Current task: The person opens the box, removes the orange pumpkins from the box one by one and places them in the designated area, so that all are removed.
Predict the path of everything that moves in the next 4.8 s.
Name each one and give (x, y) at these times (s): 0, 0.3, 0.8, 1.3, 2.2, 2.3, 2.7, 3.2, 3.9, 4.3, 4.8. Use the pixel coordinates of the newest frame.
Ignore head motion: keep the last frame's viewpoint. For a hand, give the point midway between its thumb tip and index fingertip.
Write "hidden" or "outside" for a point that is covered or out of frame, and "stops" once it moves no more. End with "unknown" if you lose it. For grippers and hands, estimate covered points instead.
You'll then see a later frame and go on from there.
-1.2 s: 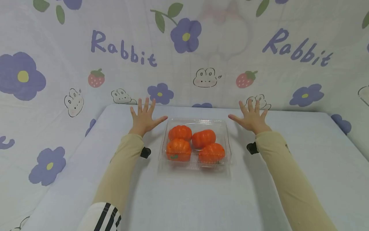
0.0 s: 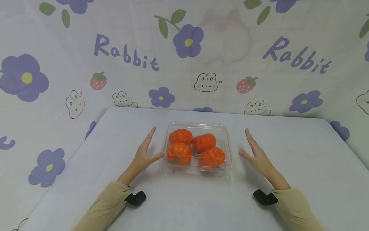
left hand: (167, 138) (173, 146) (174, 149) (173, 150) (173, 150) (173, 150) (173, 150) (171, 150) (174, 154) stops
right hand: (239, 138) (232, 147) (227, 152) (226, 153) (227, 156) (227, 156) (227, 156) (227, 155) (228, 152) (232, 142) (231, 124)

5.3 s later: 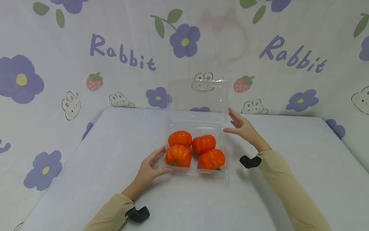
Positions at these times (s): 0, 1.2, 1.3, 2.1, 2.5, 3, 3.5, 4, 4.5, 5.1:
right hand: (226, 118) (223, 125) (223, 125) (224, 127) (224, 126) (224, 117) (221, 128) (221, 142) (222, 146) (218, 155)

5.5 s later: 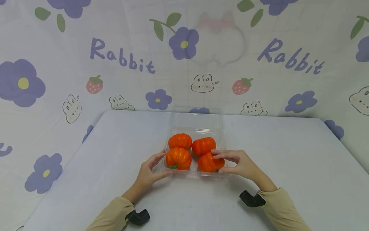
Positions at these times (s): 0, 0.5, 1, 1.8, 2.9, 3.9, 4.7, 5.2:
small orange pumpkin: (211, 162) (211, 161) (209, 161) (210, 161) (210, 161) (213, 159) (217, 159) (220, 155)
right hand: (216, 160) (213, 157) (210, 157) (212, 157) (215, 157) (219, 153) (222, 151) (225, 150)

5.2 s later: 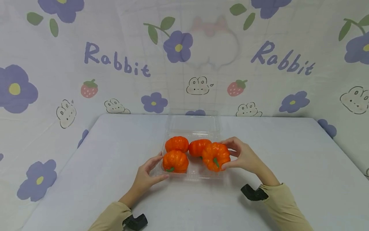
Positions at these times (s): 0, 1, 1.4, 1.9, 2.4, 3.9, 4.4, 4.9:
small orange pumpkin: (216, 157) (219, 151) (224, 145) (231, 141) (237, 141) (240, 148) stops
right hand: (221, 152) (224, 142) (229, 138) (236, 136) (243, 138) (242, 143) stops

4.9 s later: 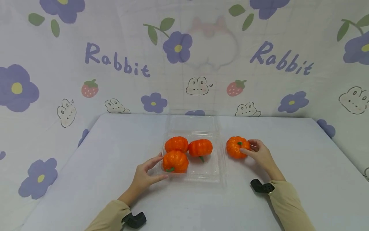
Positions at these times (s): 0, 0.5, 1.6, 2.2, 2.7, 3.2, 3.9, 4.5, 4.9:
right hand: (242, 142) (245, 137) (237, 130) (226, 135) (218, 136) (214, 141) (207, 143) (202, 145) (203, 147)

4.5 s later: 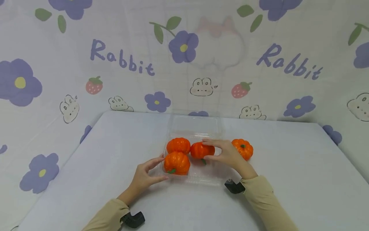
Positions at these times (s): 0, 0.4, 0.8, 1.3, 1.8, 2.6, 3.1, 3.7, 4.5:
small orange pumpkin: (202, 151) (202, 150) (202, 150) (203, 148) (203, 147) (205, 147) (205, 148) (209, 146) (224, 145)
right hand: (205, 147) (206, 149) (208, 148) (209, 146) (209, 143) (208, 142) (209, 144) (214, 142) (228, 141)

